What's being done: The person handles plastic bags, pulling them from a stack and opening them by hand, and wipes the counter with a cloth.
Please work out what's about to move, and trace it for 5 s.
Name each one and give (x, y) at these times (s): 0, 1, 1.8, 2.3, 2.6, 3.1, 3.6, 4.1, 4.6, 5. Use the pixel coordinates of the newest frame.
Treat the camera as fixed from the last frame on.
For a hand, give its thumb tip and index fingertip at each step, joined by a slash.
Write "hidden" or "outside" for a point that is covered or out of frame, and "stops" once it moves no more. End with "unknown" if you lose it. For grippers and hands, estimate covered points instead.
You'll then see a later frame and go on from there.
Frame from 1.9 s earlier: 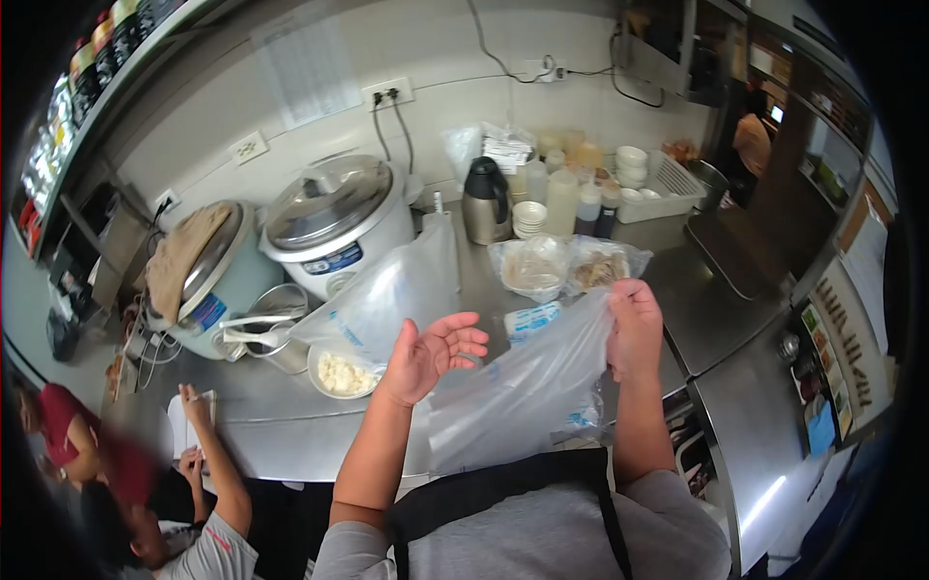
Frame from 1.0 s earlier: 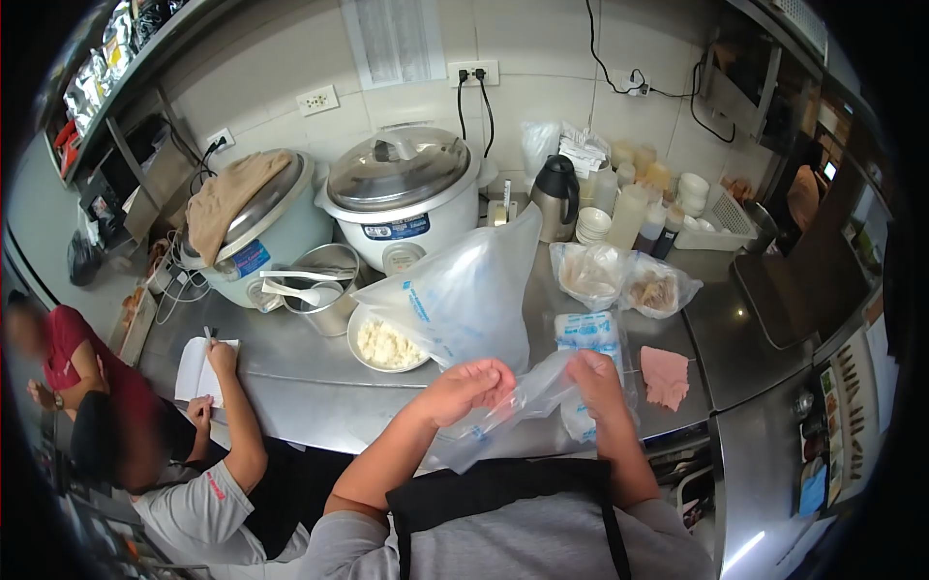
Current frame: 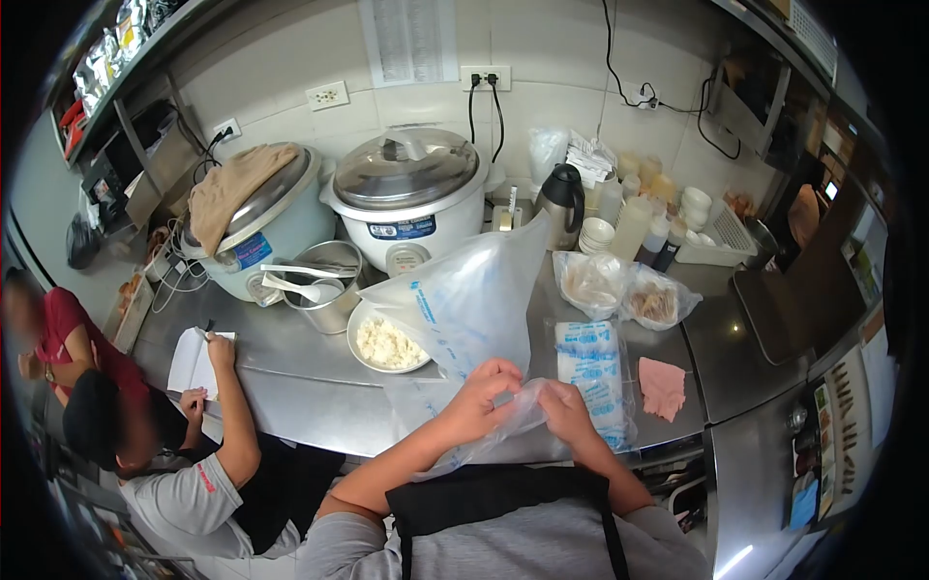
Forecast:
clear plastic bag with blue print: (472, 420) (509, 408) (408, 290) (477, 317) (474, 316) (479, 317) (479, 299) stops
left hand: (516, 403)/(520, 394) (500, 428)/(511, 418) (397, 286)/(414, 279) (463, 361)/(467, 356) (453, 380)/(458, 379) (501, 377)/(486, 342) (467, 397)/(449, 371) (555, 438)/(561, 423) (565, 443)/(573, 427) (576, 449)/(591, 411)
right hand: (538, 387)/(528, 399) (595, 333)/(584, 342) (520, 216)/(501, 224) (529, 332)/(526, 328) (543, 324)/(545, 321) (497, 361)/(506, 332) (641, 355)/(660, 338) (618, 468)/(616, 463) (580, 442)/(582, 434) (585, 448)/(589, 438)

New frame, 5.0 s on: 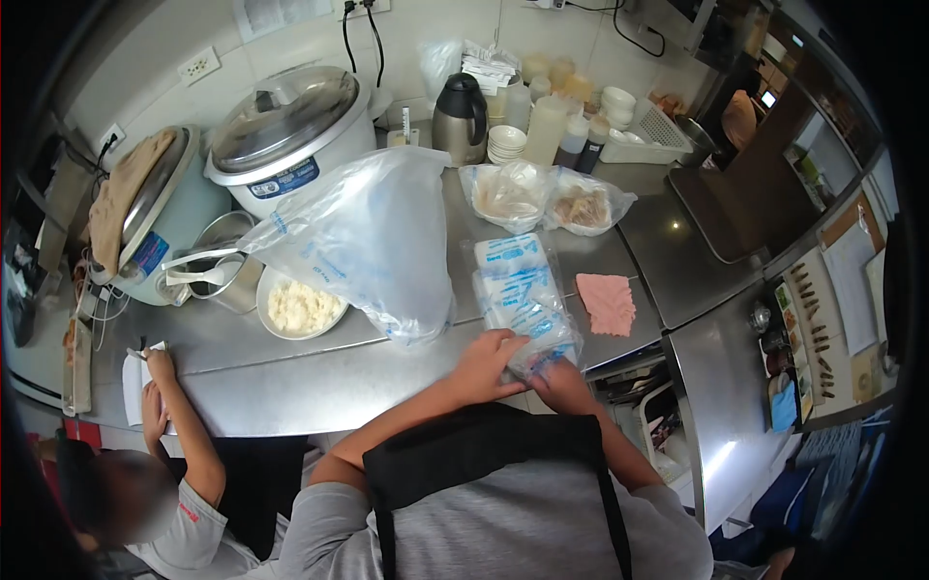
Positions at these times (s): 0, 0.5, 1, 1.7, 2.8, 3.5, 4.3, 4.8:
clear plastic bag with blue print: hidden hidden (538, 374) (547, 384) (461, 340) (423, 354) (406, 248) (409, 246)
left hand: (521, 385)/(527, 340) (517, 371)/(536, 335) (514, 371)/(531, 336) (540, 347)/(542, 337) (367, 336)/(377, 331) (352, 381)/(353, 375) (379, 301)/(389, 296) (375, 323)/(384, 319)
right hand: (531, 380)/(534, 368) (539, 389)/(546, 380) (553, 383)/(552, 374) (553, 390)/(559, 385) (485, 254)/(493, 245) (538, 220)/(509, 239) (435, 253)/(436, 241) (439, 269)/(445, 254)

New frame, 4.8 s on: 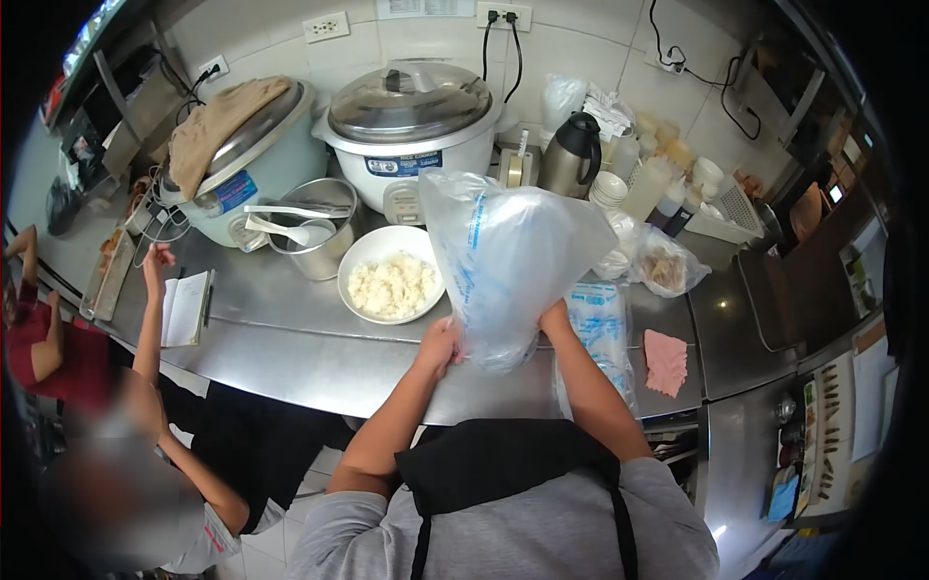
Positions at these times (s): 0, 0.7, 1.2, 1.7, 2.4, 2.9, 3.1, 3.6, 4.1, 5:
clear plastic bag with blue print: (508, 264) (517, 245) stops
left hand: (460, 327)/(469, 326) (176, 280)/(190, 290) (223, 382)/(243, 400) (210, 382)/(229, 395) (198, 382)/(217, 386) (175, 333)/(192, 333) (151, 319)/(167, 314) (159, 327)/(176, 315) (139, 392)/(153, 361) (574, 432)/(584, 385)
right hand: (527, 293)/(534, 280) (603, 303)/(597, 301) (659, 376)/(666, 369) (658, 375)/(666, 368) (659, 375)/(667, 367) (658, 377)/(666, 369) (658, 376)/(665, 368) (660, 375)/(667, 368) (606, 444)/(611, 414) (587, 423)/(584, 415)

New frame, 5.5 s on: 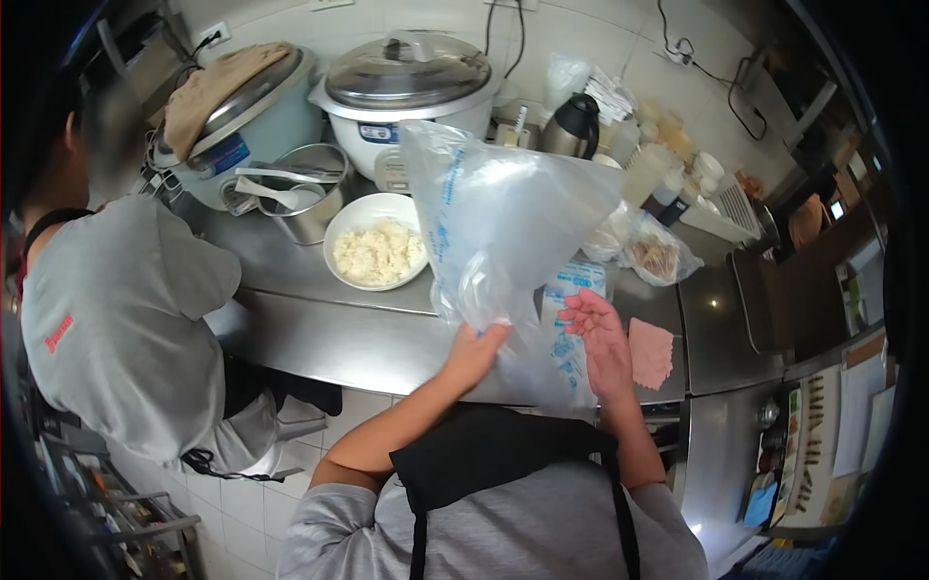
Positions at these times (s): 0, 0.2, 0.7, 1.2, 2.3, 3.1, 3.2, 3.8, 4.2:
clear plastic bag with blue print: (515, 345) (486, 346) (442, 329) (404, 333) (352, 339) (446, 320) (463, 235) (512, 244) (514, 239)
left hand: (509, 334)/(512, 320) (461, 315)/(462, 302) (386, 311)/(395, 312) (357, 310)/(343, 291) (426, 356)/(413, 354) (324, 300)/(360, 321) (321, 185)/(367, 176) (450, 284)/(454, 280) (444, 277)/(438, 278)
right hand: (584, 347)/(576, 299) (505, 367)/(512, 303) (498, 270)/(490, 277) (474, 307)/(475, 309) (435, 354)/(431, 332) (611, 234)/(578, 222) (628, 183)/(596, 168) (516, 284)/(525, 276) (514, 274)/(520, 262)

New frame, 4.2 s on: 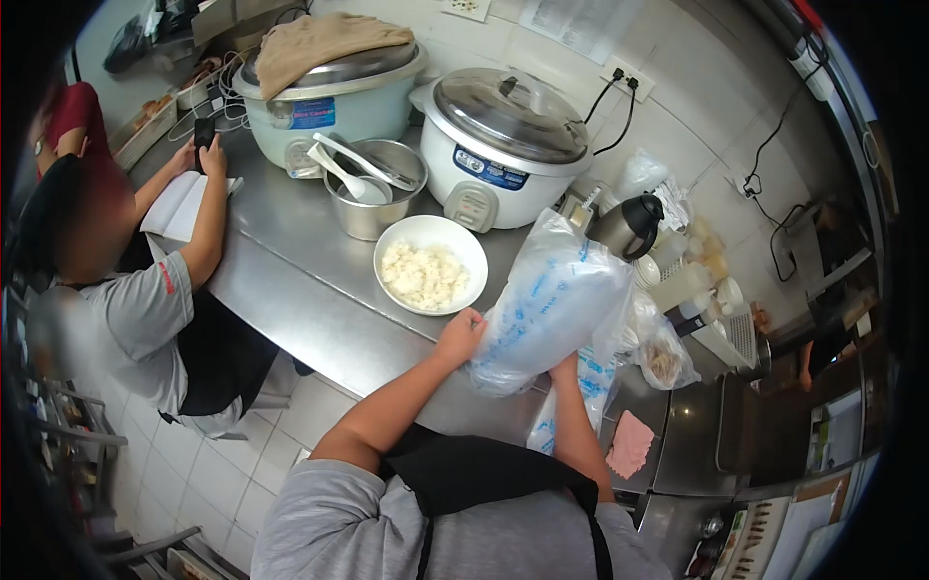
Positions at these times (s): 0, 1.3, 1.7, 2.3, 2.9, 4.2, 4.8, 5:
clear plastic bag with blue print: hidden hidden hidden hidden (646, 411) (465, 384) (415, 392) (380, 393)
blue-printed pack of plastic bags: (586, 394) (586, 394) (586, 394) (596, 399) hidden (560, 517) stops

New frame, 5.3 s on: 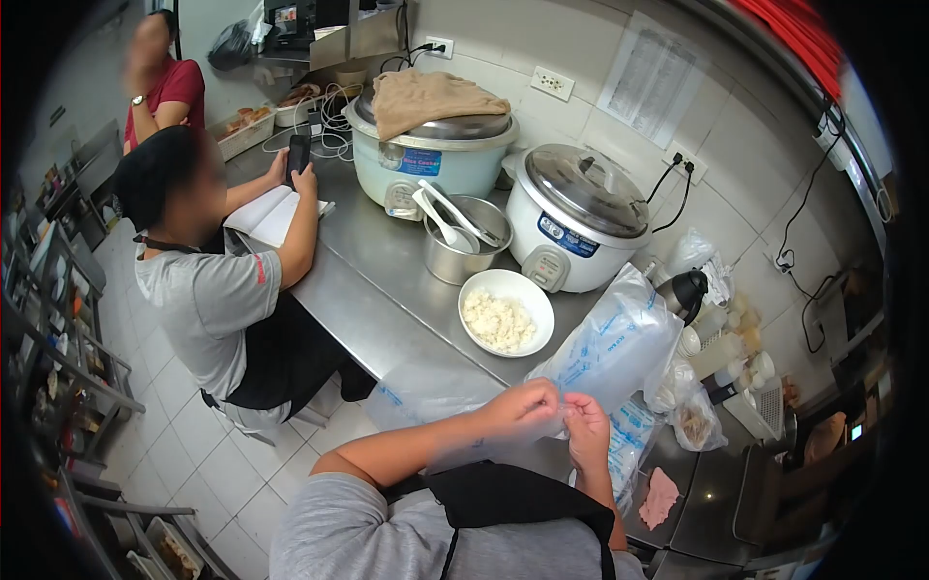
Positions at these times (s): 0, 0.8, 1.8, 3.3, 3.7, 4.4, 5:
clear plastic bag with blue print: (464, 410) (500, 423) (522, 419) (599, 353) stops
clear plastic bag with blue print: hidden hidden hidden (452, 393) (455, 397) (452, 397) (464, 407)
left hand: (551, 415)/(550, 410) (546, 425)/(552, 420) (562, 407)/(571, 399) (559, 387)/(562, 383) (560, 387)/(565, 378) (546, 380)/(548, 375) (528, 358)/(540, 367)
right hand: (567, 410)/(565, 401) (594, 397)/(589, 403) (650, 403)/(632, 408) (609, 393)/(601, 389) (602, 385)/(606, 378) (634, 408)/(639, 401) (670, 454)/(673, 450)

